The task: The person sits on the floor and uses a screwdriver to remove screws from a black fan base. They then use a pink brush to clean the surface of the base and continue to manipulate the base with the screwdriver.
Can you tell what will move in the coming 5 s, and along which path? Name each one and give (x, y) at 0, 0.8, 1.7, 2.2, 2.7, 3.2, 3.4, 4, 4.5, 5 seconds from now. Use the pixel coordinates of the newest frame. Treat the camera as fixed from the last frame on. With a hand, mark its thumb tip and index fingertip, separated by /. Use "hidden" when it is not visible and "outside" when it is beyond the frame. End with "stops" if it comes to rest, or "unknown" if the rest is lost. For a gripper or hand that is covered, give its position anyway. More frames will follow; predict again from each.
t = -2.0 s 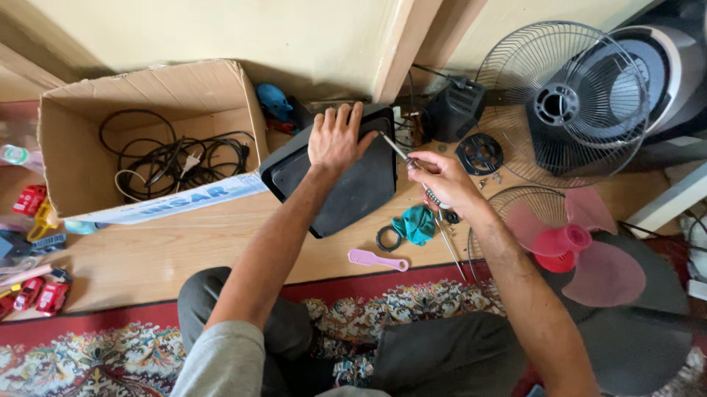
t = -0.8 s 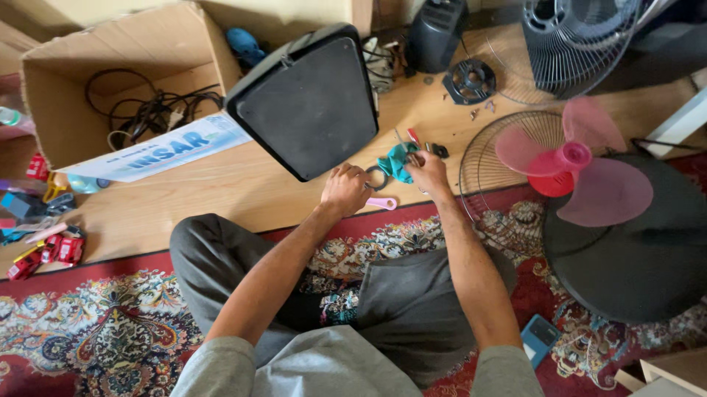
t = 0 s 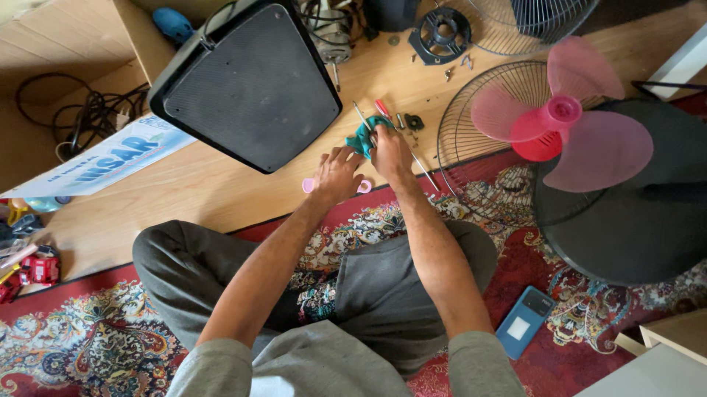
left hand: (361, 179)/(361, 158) (363, 180)/(361, 158) (363, 180)/(359, 165) (323, 188)/(319, 180) (264, 196)/(248, 188) (262, 175)/(248, 169) (257, 172)/(247, 168) (255, 172)/(246, 172) (258, 172)/(245, 167) (260, 175)/(248, 168)
right hand: (373, 149)/(377, 133) (414, 130)/(422, 125) (422, 133)/(422, 132) (400, 138)/(405, 134) (345, 179)/(344, 172) (274, 186)/(274, 180) (262, 178)/(261, 173) (259, 167)/(259, 164) (265, 169)/(266, 163) (268, 173)/(268, 167)

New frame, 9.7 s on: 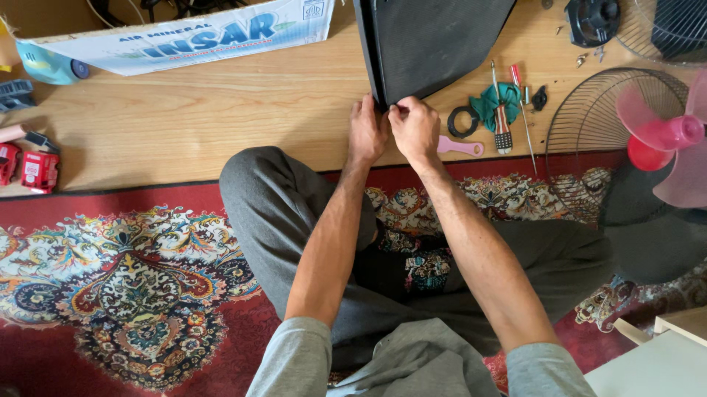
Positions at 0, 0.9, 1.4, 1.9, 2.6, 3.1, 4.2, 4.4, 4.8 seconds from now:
screwdriver with flag-patterned handle: (499, 110) (499, 110) (499, 110) (499, 110) (507, 105) (557, 114) (537, 90) (516, 85) (509, 102)
left hand: (385, 113)/(376, 89) (388, 108)/(373, 89) (385, 113)/(370, 89) (388, 110)/(371, 90) (427, 141)/(419, 133) (462, 145)/(448, 137) (490, 52)/(491, 60) (475, 52)/(480, 60) (469, 55)/(469, 63)
right hand: (393, 105)/(398, 106) (394, 102)/(398, 108) (391, 105)/(398, 107) (401, 105)/(407, 106) (488, 122)/(503, 111) (531, 105)/(530, 101) (498, 89)/(512, 57) (486, 87)/(498, 60) (480, 96)/(493, 68)

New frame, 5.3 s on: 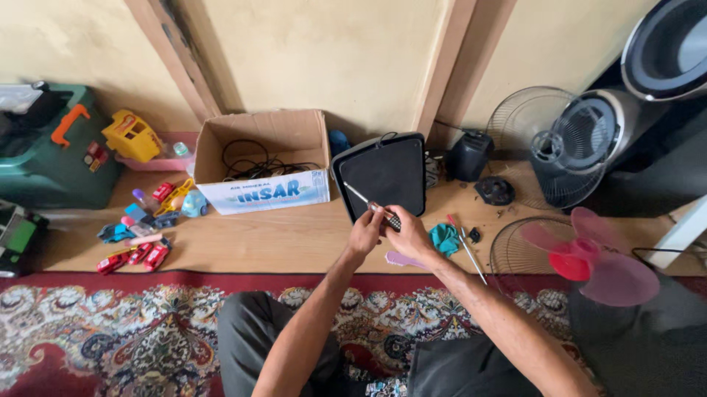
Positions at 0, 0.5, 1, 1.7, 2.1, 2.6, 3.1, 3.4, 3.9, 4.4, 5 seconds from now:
screwdriver with flag-patterned handle: (373, 206) (370, 229) (369, 234) (367, 231) (364, 229) (367, 231) (366, 230) (365, 232) stops
left hand: (380, 208)/(386, 216) (374, 230)/(385, 236) (373, 238)/(384, 244) (370, 235)/(382, 242) (366, 235)/(382, 237) (370, 238)/(381, 239) (368, 234)/(380, 237) (366, 235)/(377, 237) (368, 237)/(378, 238) (370, 239)/(380, 239) (369, 244)/(376, 244)
right hand: (385, 224)/(386, 208) (379, 246)/(383, 228) (376, 250)/(378, 233) (375, 248)/(378, 231) (375, 251)/(371, 232) (372, 245)/(379, 234) (368, 243)/(382, 236) (379, 251)/(372, 235) (371, 251)/(379, 238) (374, 244)/(387, 241) (380, 251)/(371, 234)

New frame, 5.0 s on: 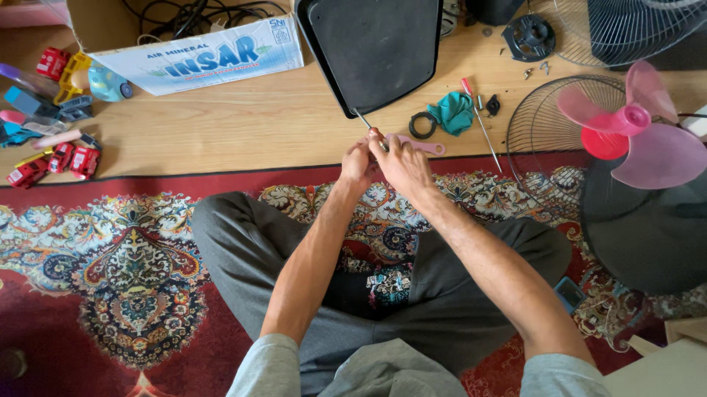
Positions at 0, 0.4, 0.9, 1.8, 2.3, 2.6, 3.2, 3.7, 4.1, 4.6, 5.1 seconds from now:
right hand: (388, 151)/(376, 130) (376, 146)/(388, 134) (378, 156)/(384, 133) (376, 158)/(387, 138) (382, 151)/(391, 142) (383, 140)/(385, 142) (392, 157)/(379, 134) (378, 145)/(389, 142) (369, 158)/(379, 129) (381, 151)/(389, 140) (379, 136)/(388, 132)

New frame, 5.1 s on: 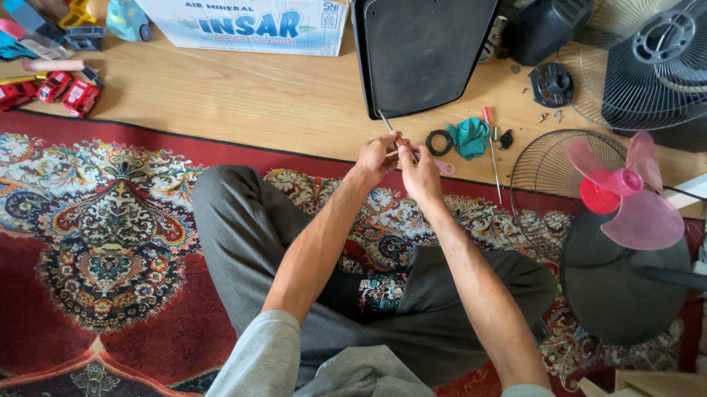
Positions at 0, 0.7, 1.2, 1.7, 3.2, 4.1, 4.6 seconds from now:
right hand: (401, 144)/(408, 142) (394, 159)/(406, 147) (392, 153)/(397, 149) (394, 162)/(402, 137) (394, 156)/(403, 145) (396, 149)/(405, 144) (396, 144)/(404, 146)

